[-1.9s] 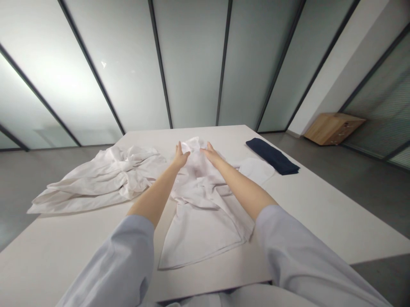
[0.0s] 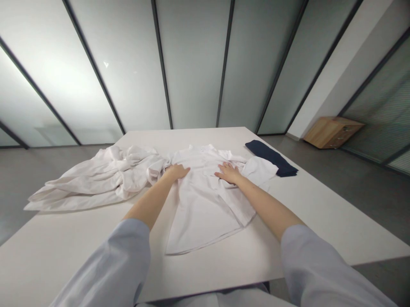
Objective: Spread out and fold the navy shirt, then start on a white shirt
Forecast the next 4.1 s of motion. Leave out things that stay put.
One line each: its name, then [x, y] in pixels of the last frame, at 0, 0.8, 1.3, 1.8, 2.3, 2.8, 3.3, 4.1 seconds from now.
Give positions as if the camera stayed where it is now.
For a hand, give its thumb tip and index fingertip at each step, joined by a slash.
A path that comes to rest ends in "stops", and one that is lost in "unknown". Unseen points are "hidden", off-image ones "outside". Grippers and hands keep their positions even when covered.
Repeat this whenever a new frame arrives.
white button-up shirt: [205, 193] [202, 184] [202, 186] [204, 183] [205, 188] [205, 189] [206, 190] [203, 191]
right hand: [215, 173]/[217, 167] [209, 179]/[210, 170] [214, 190]/[214, 172] [213, 163]/[213, 165] [215, 167]/[216, 164] [227, 167]/[234, 158] [247, 159]/[243, 161] [212, 172]/[209, 168]

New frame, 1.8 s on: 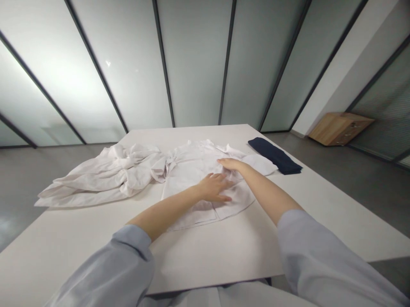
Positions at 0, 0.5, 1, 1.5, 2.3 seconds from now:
left hand: [230, 200]/[231, 184] [225, 192]/[227, 185] [191, 174]/[189, 167] [189, 175]/[189, 169] [195, 175]/[193, 165]
right hand: [215, 161]/[216, 163] [217, 165]/[218, 162] [229, 165]/[236, 156] [249, 157]/[245, 159] [214, 170]/[211, 166]

